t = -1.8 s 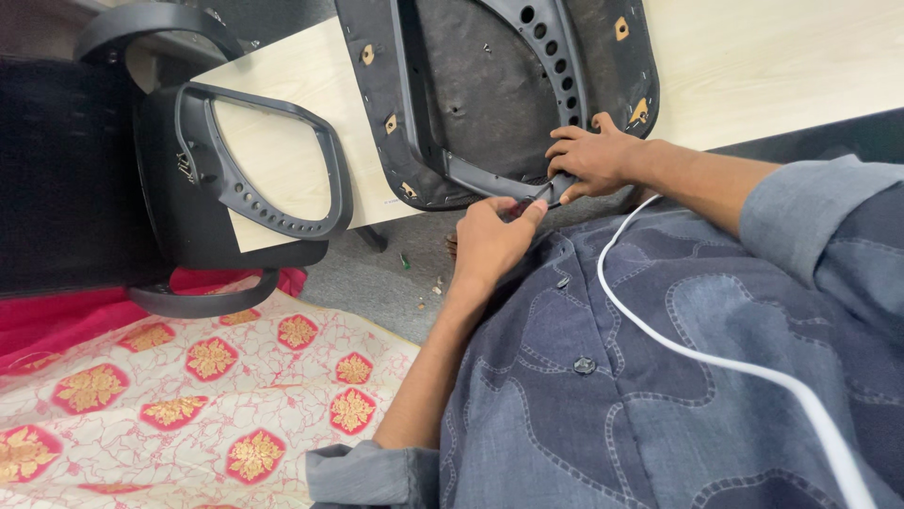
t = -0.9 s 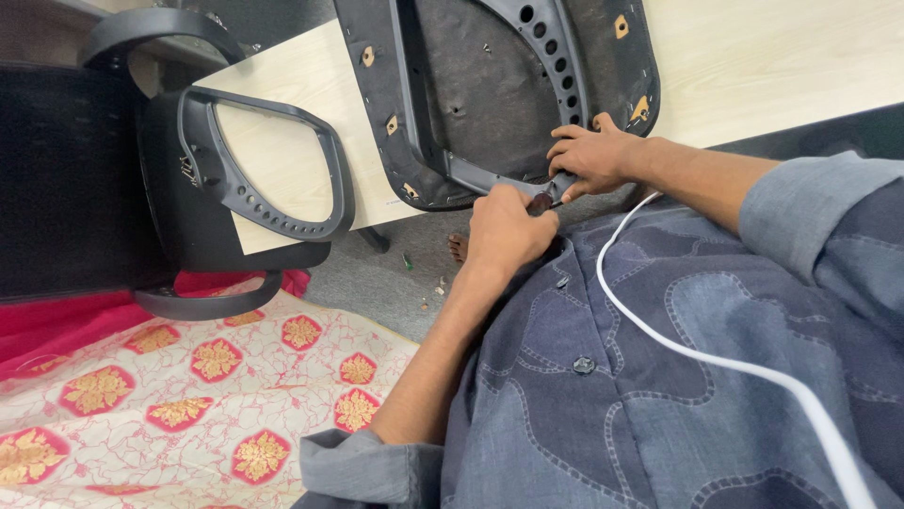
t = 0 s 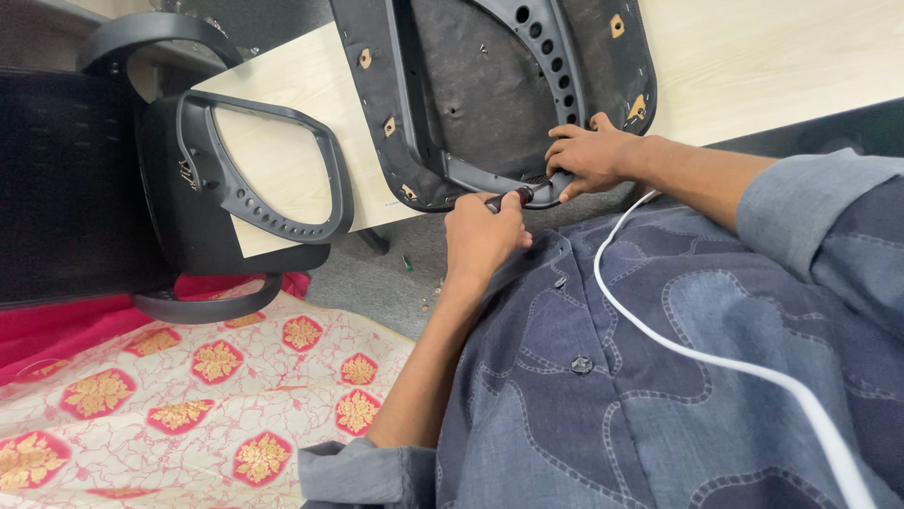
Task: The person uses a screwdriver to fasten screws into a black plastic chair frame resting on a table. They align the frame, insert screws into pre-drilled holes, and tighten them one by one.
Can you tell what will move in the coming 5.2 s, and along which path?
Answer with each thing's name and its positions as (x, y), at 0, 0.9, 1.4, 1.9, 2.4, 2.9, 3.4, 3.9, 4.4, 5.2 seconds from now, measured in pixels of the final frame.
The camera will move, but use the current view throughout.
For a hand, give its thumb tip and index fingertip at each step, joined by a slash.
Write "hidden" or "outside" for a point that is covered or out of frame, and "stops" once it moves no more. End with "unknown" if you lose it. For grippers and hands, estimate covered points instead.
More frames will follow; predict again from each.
left hand: (515, 194)/(513, 210) (515, 210)/(508, 187) (527, 191)/(510, 191) (517, 206)/(517, 181) (517, 191)/(501, 192) (505, 208)/(508, 188) (521, 198)/(510, 220) (526, 209)/(527, 196) (523, 189)/(521, 206) (519, 202)/(527, 183)

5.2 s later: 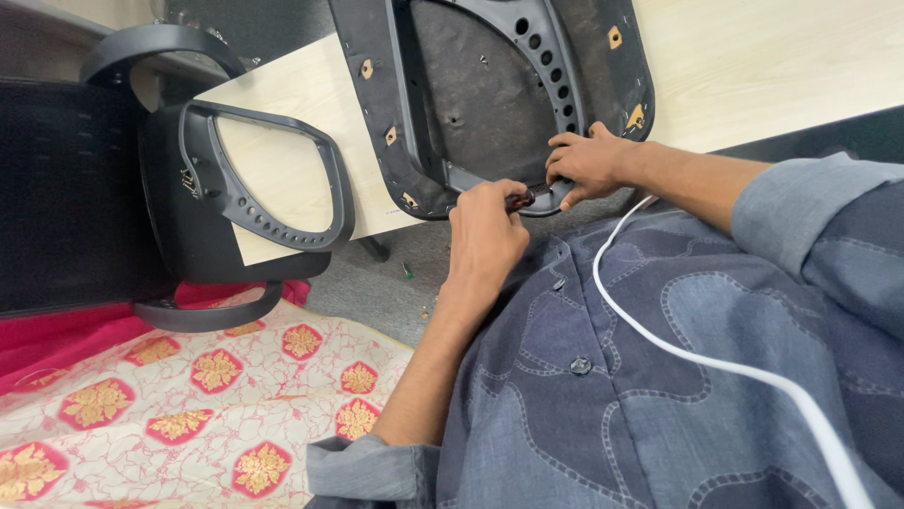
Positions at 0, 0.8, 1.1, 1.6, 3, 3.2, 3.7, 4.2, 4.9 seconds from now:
left hand: (513, 209)/(521, 190) (519, 218)/(525, 194) (520, 212)/(511, 184) (516, 207)/(501, 201) (521, 210)/(512, 198) (495, 195)/(506, 206) (518, 223)/(515, 209) (503, 205)/(503, 232) (508, 216)/(501, 197)

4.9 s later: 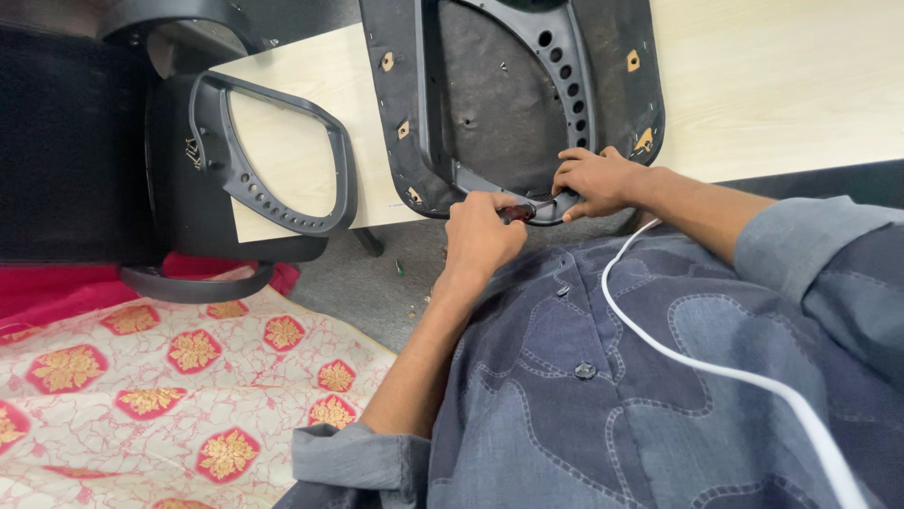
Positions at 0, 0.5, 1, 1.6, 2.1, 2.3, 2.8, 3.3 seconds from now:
red and black handled screwdriver: (520, 213) (522, 220) (527, 214) (538, 221) (527, 212) (525, 210) (532, 218) (521, 215)
left hand: (518, 219)/(513, 201) (514, 206)/(520, 220) (523, 220)/(526, 204) (534, 214)/(535, 226) (522, 219)/(516, 197) (528, 214)/(510, 201) (522, 216)/(520, 237) (508, 225)/(512, 205)

